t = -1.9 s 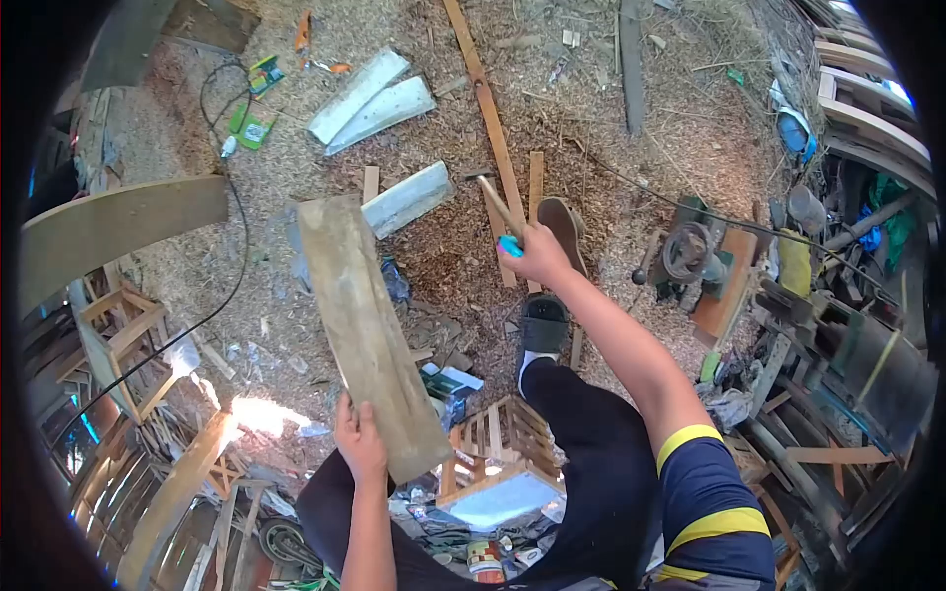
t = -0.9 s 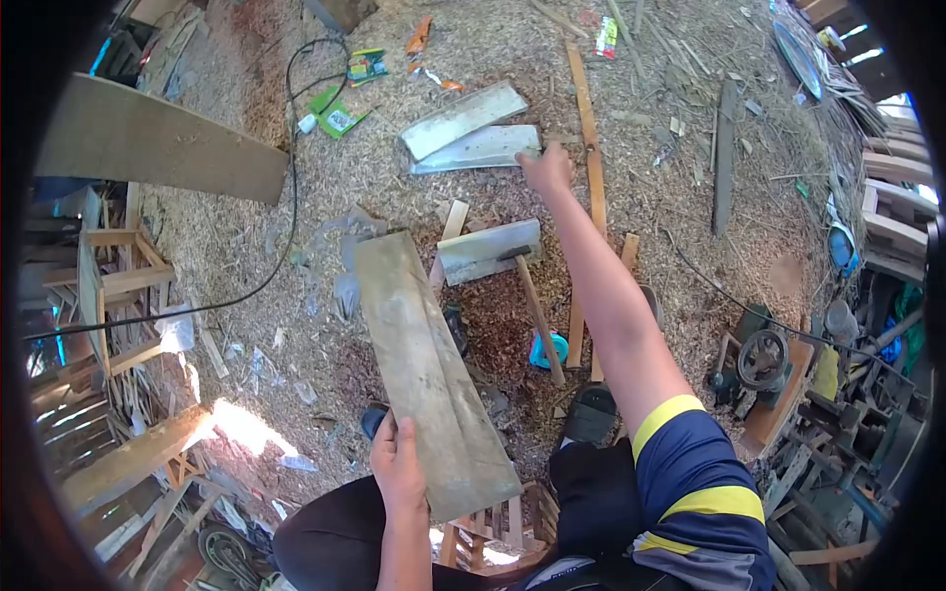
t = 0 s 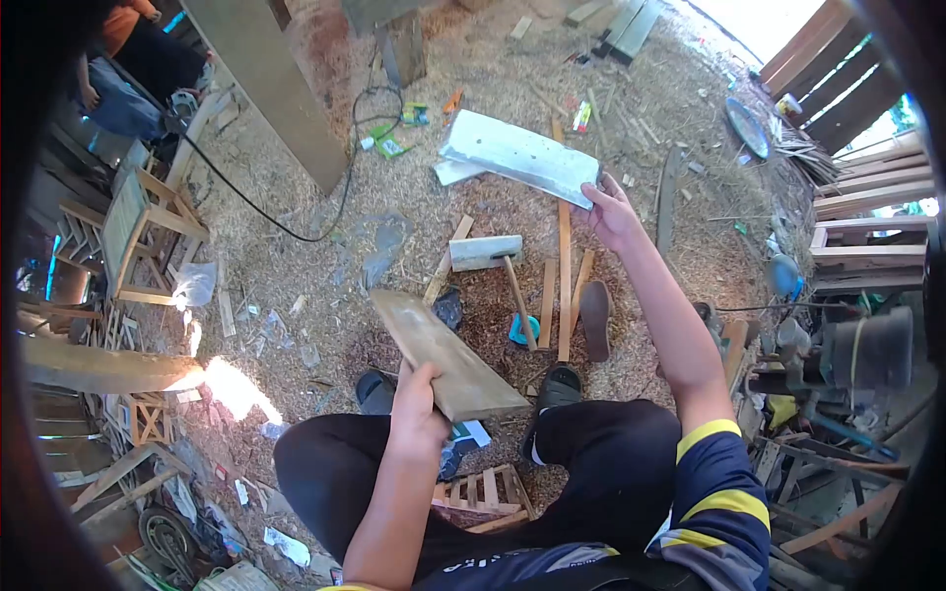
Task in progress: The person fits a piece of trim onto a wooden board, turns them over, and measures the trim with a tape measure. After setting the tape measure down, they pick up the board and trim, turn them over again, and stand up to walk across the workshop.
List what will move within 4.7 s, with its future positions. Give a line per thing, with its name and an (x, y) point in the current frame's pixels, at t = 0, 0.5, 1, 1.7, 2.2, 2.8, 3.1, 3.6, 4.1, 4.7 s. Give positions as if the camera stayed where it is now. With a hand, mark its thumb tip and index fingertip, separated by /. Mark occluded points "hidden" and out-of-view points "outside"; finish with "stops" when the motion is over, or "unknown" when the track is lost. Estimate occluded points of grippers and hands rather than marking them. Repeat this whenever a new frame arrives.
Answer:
wide weathered wooden board: (440, 355) (516, 428) (464, 387) (457, 330) (474, 279) (490, 273) (501, 375) (476, 406) (476, 416) (483, 378)
white painted trim piece: (520, 157) (576, 307) (699, 406) (569, 385) (629, 351) (654, 384) (643, 423) (626, 407) (657, 374) (664, 400)
left hand: (440, 369)/(428, 340) (449, 442)/(501, 390) (432, 454)/(436, 348) (440, 383)/(442, 305) (430, 415)/(436, 308) (447, 469)/(429, 324) (457, 453)/(469, 338) (450, 376)/(476, 366) (414, 360)/(438, 337) (459, 373)/(455, 342)
right hand: (586, 183)/(586, 173) (746, 333)/(705, 307) (773, 268)/(736, 289) (581, 293)/(583, 274) (644, 260)/(638, 251) (644, 279)/(627, 290) (593, 343)/(572, 340) (521, 452)/(512, 408) (539, 420)/(539, 402) (678, 300)/(660, 285)

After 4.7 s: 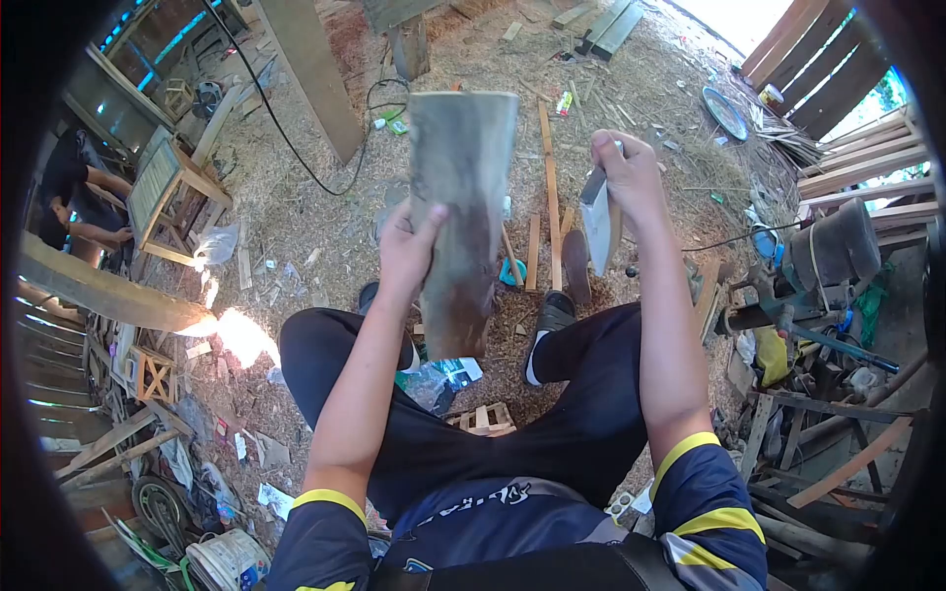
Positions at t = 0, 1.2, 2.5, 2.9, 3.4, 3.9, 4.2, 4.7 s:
wide weathered wooden board: (463, 222) (372, 252) (428, 207) (439, 226) (455, 249) (479, 289) (491, 280) (475, 256)
white painted trim piece: (596, 219) (544, 305) (517, 211) (533, 246) (504, 286) (508, 264) (498, 253) (480, 221)
left hand: (445, 210)/(444, 198) (356, 168)/(360, 179) (434, 215)/(451, 205) (453, 240)/(476, 232) (461, 274)/(481, 271) (440, 250)/(464, 242) (448, 249)/(463, 242) (427, 229)/(449, 229)
right hand: (583, 137)/(584, 151) (467, 310)/(478, 299) (491, 185)/(537, 183) (436, 245)/(474, 227) (491, 285)/(474, 262) (469, 252)/(460, 227) (448, 234)/(442, 214) (499, 216)/(504, 193)

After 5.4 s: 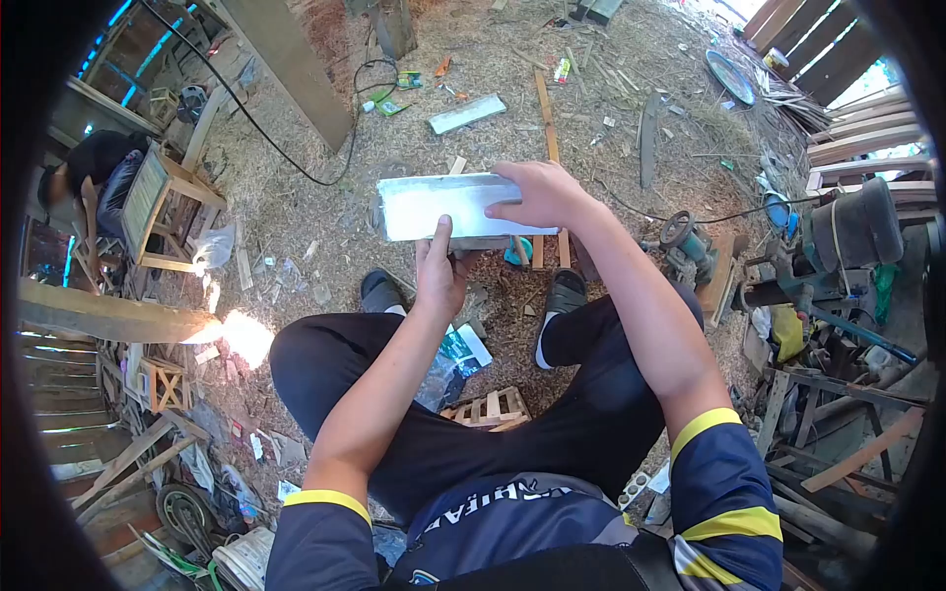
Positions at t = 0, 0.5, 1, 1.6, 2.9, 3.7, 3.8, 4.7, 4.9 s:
wide weathered wooden board: (479, 242) (481, 240) (474, 239) (470, 231) (461, 233) (462, 252) (463, 249) (460, 247) (475, 232)
white painted trim piece: (467, 207) (467, 206) (467, 202) (459, 195) (459, 195) (458, 214) (462, 210) (462, 204) (483, 163)
left hand: (442, 216)/(449, 208) (441, 214)/(450, 207) (435, 212)/(444, 203) (436, 206)/(445, 197) (412, 209)/(448, 197) (395, 219)/(431, 204) (399, 219)/(433, 202) (440, 224)/(473, 218) (467, 222)/(481, 229)
right hand: (493, 214)/(498, 175) (501, 217)/(498, 176) (507, 237)/(501, 173) (490, 238)/(483, 157) (497, 232)/(482, 162) (495, 249)/(479, 181) (498, 247)/(481, 178) (475, 239)/(500, 174) (502, 198)/(533, 146)

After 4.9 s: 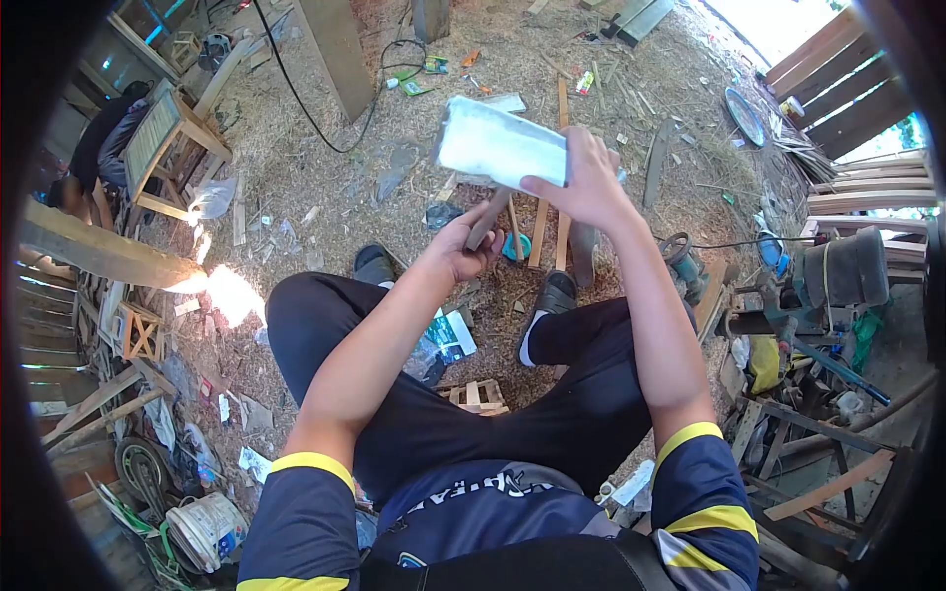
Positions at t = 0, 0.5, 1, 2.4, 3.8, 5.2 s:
wide weathered wooden board: (488, 217) (489, 229) (480, 230) (482, 233) (489, 226) (509, 192)
white painted trim piece: (514, 149) (513, 186) (491, 192) (490, 197) (495, 190) (511, 157)
left hand: (482, 206)/(493, 215) (461, 213)/(477, 218) (451, 192)/(489, 191) (438, 189)/(484, 182) (445, 191)/(490, 187) (488, 202)/(491, 178)
right hand: (527, 185)/(563, 142) (525, 199)/(551, 161) (499, 200)/(525, 168) (521, 243)/(512, 165) (533, 235)/(523, 160) (541, 202)/(529, 134)

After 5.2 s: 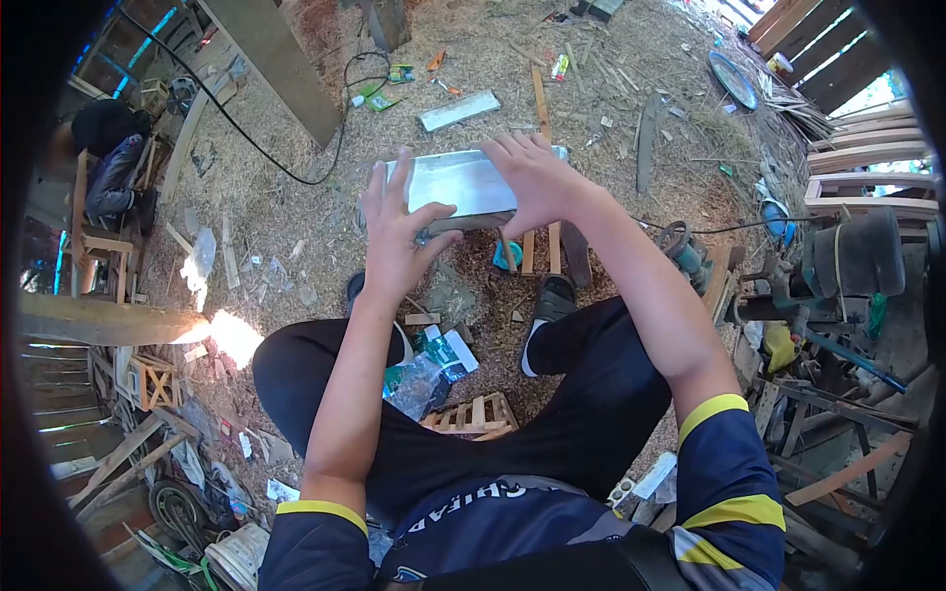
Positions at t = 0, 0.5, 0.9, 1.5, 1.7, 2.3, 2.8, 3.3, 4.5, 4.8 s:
wide weathered wooden board: (473, 223) (481, 229) (488, 237) (456, 263) (458, 280) (473, 294) (483, 311) (405, 169) (352, 129) (352, 141)
white painted trim piece: (470, 183) (465, 190) (465, 198) (443, 224) (444, 241) (464, 258) (471, 283) (422, 283) (382, 298) (378, 305)
left hand: (451, 238)/(450, 213) (452, 246)/(459, 224) (457, 254)/(459, 230) (441, 263)/(453, 255) (412, 262)/(440, 255) (427, 279)/(446, 271) (452, 307)/(468, 296) (413, 278)/(426, 243) (350, 279)/(345, 220) (351, 278)/(344, 221)
right hand: (512, 226)/(488, 152) (510, 229)/(479, 153) (514, 242)/(481, 162) (499, 258)/(467, 187) (498, 282)/(464, 205) (497, 233)/(475, 221) (506, 257)/(483, 246) (495, 277)/(477, 261) (463, 281)/(436, 272) (464, 285)/(436, 275)

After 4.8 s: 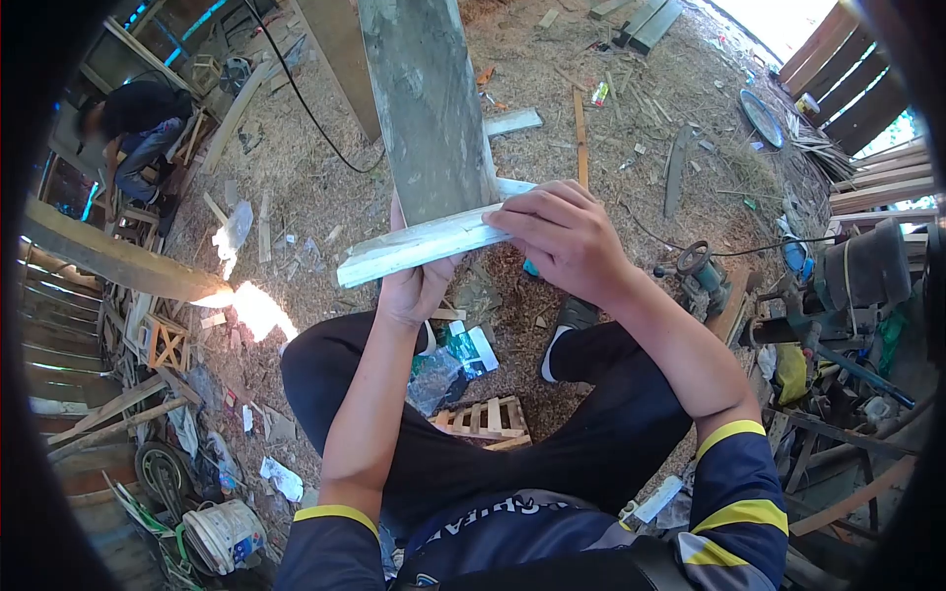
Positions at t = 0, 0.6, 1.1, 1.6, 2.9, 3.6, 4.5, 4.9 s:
wide weathered wooden board: (429, 111) (447, 115) (458, 129) (457, 130) (480, 178) (454, 183) (452, 198) (452, 198)
white painted trim piece: (436, 244) (449, 230) (459, 231) (458, 232) (483, 216) (477, 234) (486, 281) (505, 264)
left hand: (409, 226)/(407, 181) (445, 242)/(434, 192) (452, 245)/(457, 212) (452, 245)/(460, 213) (476, 238)/(479, 226) (462, 222)/(481, 224) (469, 261)/(474, 261) (496, 248)/(489, 242)
right hand: (514, 239)/(494, 220) (514, 234)/(496, 212) (517, 228)/(498, 208) (517, 227)/(497, 207) (511, 216)/(503, 208) (509, 248)/(509, 238) (533, 274)/(540, 245) (542, 264)/(543, 246)

